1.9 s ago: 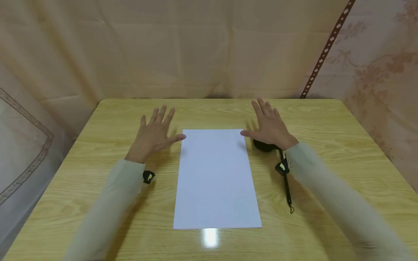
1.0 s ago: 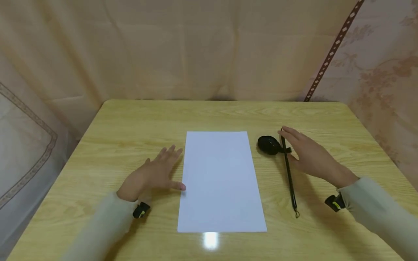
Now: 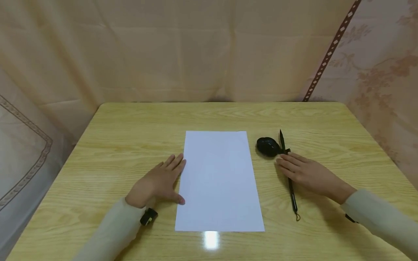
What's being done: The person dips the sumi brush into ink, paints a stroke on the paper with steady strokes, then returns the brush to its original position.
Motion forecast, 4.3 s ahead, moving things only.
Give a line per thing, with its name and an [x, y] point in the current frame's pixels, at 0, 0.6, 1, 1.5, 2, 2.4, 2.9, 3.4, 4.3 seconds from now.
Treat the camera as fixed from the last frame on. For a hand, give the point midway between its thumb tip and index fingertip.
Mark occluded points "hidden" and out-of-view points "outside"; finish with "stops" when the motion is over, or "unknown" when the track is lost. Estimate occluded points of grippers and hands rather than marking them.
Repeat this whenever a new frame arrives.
black sumi brush with hanging loop: [289, 173] [288, 172] [287, 173] [292, 160] [298, 149] [304, 135] [302, 119] [292, 119] [287, 117]
right hand: [286, 169] [287, 172] [287, 172] [295, 158] [296, 143] [294, 132] [294, 122] [285, 122] [280, 122]

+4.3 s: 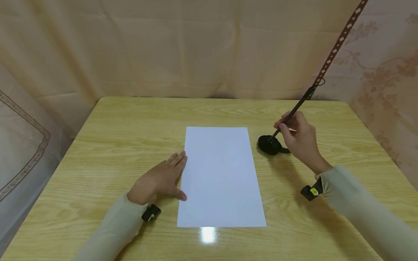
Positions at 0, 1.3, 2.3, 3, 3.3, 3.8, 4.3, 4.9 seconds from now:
black sumi brush with hanging loop: [291, 116] [300, 113] [307, 114] stops
right hand: [282, 120] [292, 114] [300, 115] stops

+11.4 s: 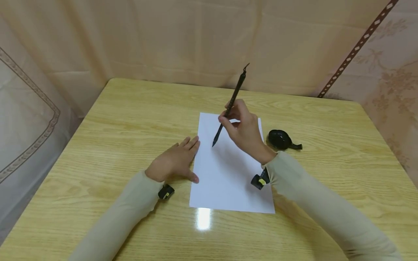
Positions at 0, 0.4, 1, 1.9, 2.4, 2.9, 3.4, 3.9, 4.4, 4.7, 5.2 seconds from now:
black sumi brush with hanging loop: [229, 109] [227, 110] [226, 112] [229, 113] [229, 113] [231, 114] [232, 115] [235, 115] [238, 116] [241, 116] [245, 117]
right hand: [222, 114] [220, 114] [219, 117] [223, 118] [224, 117] [224, 118] [226, 119] [229, 120] [232, 121] [234, 121] [238, 121]

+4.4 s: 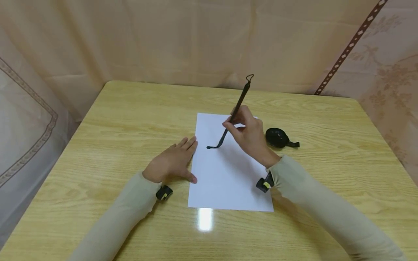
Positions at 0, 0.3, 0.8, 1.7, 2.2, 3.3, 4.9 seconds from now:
black sumi brush with hanging loop: [234, 115] [236, 115] [240, 116] [247, 116] [252, 116] [260, 117] [269, 118]
right hand: [228, 120] [230, 120] [234, 120] [241, 121] [245, 121] [254, 122] [262, 122]

